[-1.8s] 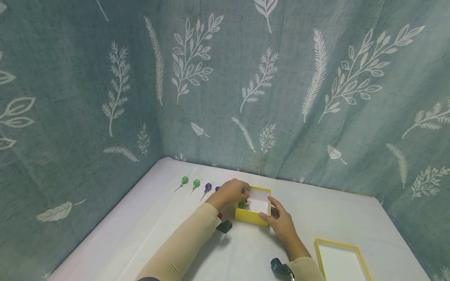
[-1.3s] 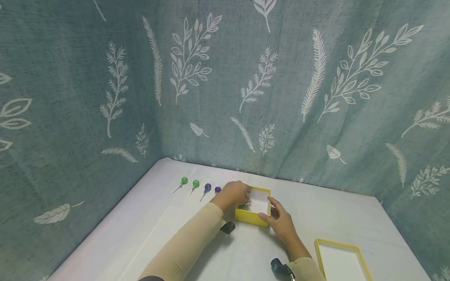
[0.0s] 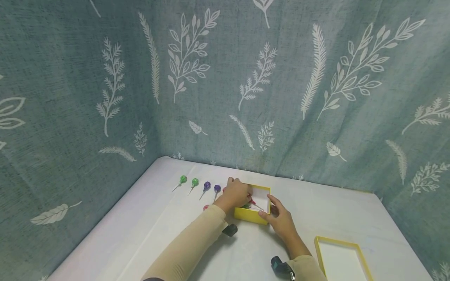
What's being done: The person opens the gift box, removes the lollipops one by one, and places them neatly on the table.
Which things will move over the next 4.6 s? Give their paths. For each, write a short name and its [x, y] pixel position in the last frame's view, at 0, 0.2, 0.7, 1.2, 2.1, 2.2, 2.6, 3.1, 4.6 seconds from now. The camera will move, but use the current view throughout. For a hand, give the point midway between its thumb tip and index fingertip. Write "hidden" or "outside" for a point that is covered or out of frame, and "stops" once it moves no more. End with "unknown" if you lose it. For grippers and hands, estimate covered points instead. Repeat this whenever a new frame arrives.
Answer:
red lollipop: [252, 202] [252, 202] [250, 201] [251, 201] [249, 189] [249, 188] [247, 185] [238, 186] [203, 198]
left hand: [244, 196] [243, 198] [243, 197] [245, 198] [247, 189] [247, 187] [244, 182] [234, 185] [200, 197]

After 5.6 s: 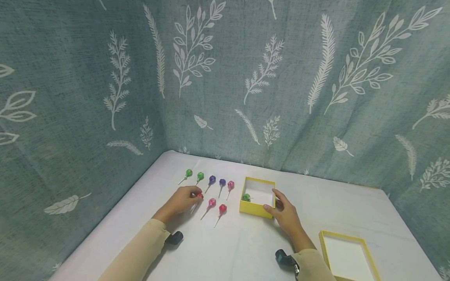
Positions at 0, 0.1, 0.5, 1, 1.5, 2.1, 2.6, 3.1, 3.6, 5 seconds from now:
green lollipop: [246, 197] [246, 197] [246, 197] [246, 197] [246, 197] [246, 197] [246, 197] [249, 196] [252, 194] [253, 185]
left hand: [197, 195] [197, 195] [197, 196] [200, 188] [216, 187] [237, 185] [247, 190] [248, 195] [248, 198] [250, 186]

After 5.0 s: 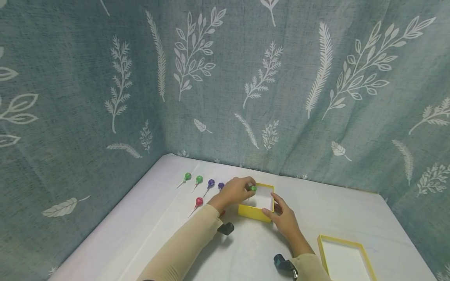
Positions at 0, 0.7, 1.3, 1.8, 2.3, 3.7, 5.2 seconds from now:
green lollipop: [252, 188] [240, 182] [218, 186] [204, 189] [192, 193] [188, 196] [188, 196]
left hand: [249, 189] [236, 181] [214, 185] [200, 189] [189, 192] [186, 189] [244, 195]

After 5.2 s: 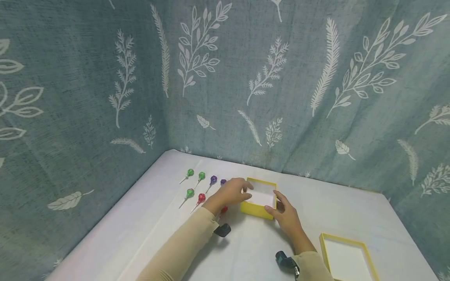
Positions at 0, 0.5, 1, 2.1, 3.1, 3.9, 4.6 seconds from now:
red lollipop: hidden hidden hidden [254, 202] [255, 187] [248, 180] [234, 173]
left hand: [247, 192] [251, 200] [252, 202] [248, 202] [251, 187] [246, 179] [230, 171]

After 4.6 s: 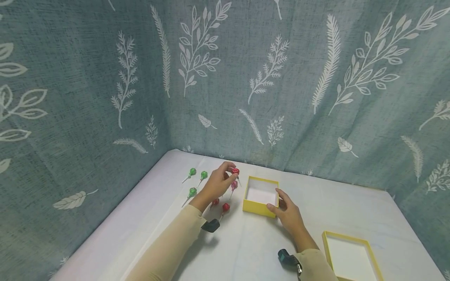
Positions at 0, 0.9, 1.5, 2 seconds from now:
red lollipop: [236, 172] [206, 173] [191, 175] [185, 182]
left hand: [232, 170] [203, 171] [189, 173] [183, 180]

